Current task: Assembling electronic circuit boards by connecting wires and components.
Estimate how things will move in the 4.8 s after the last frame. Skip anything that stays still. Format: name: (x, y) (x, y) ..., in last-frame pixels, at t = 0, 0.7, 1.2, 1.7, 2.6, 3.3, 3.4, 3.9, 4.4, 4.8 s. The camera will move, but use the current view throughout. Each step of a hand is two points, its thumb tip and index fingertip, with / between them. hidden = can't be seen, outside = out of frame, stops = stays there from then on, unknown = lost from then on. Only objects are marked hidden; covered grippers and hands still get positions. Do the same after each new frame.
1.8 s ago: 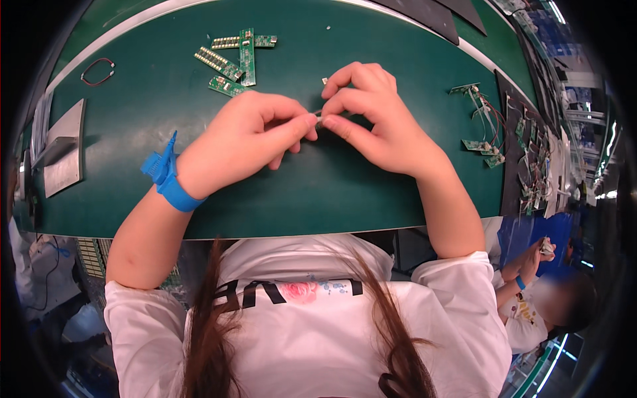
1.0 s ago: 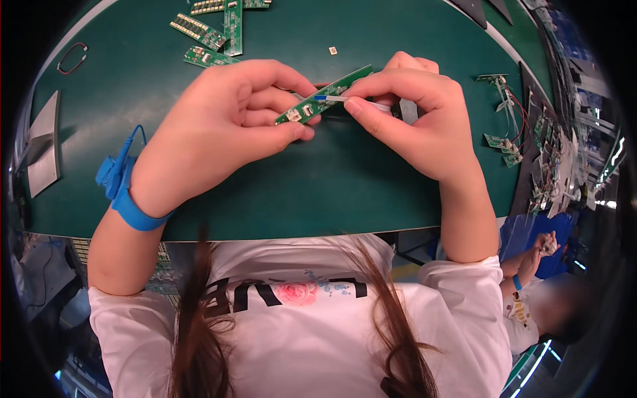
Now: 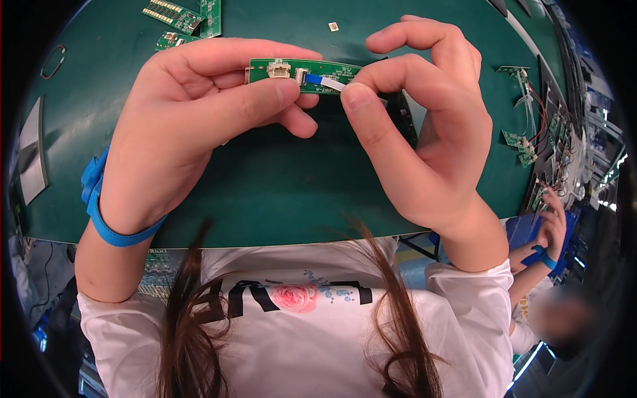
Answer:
long green circuit board with white socket: (321, 72) (320, 77) (325, 79) (323, 81) (312, 67) (256, 29) (244, 23) (273, 33) (289, 62) (315, 73)
small green circuit board with ribbon cable and red-black wire: (403, 117) (404, 118) (406, 117) (405, 118) hidden (375, 106) (374, 122) (351, 62) (360, 138) (361, 135)
right hand: (371, 86)/(376, 84) (355, 98)/(358, 93) (361, 98)/(364, 93) (358, 98)/(358, 94) (382, 60)/(375, 43) (396, 46)/(386, 47) (387, 60)/(373, 73) (474, 16)/outside (352, 76)/(361, 60) (363, 100)/(360, 78)

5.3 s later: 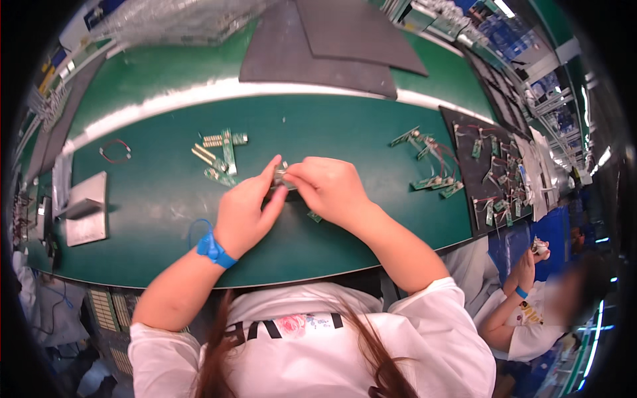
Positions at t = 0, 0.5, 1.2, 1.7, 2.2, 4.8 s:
long green circuit board with white socket: (280, 176) (416, 190) stops
small green circuit board with ribbon cable and red-black wire: (317, 214) (453, 193) stops

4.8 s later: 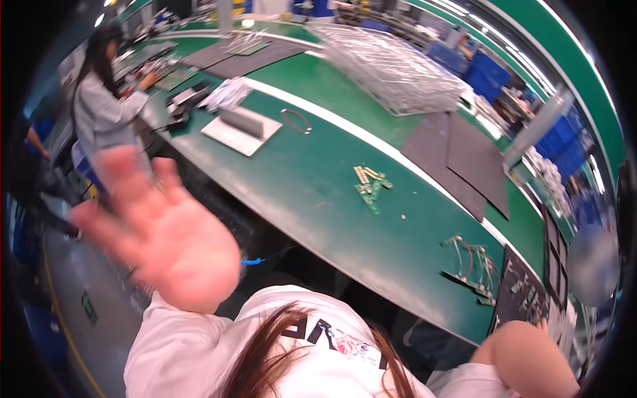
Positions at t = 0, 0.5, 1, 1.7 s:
left hand: (135, 284)/(85, 224) (220, 277)/(198, 260) (177, 275)/(171, 275) (167, 218)/(150, 230)

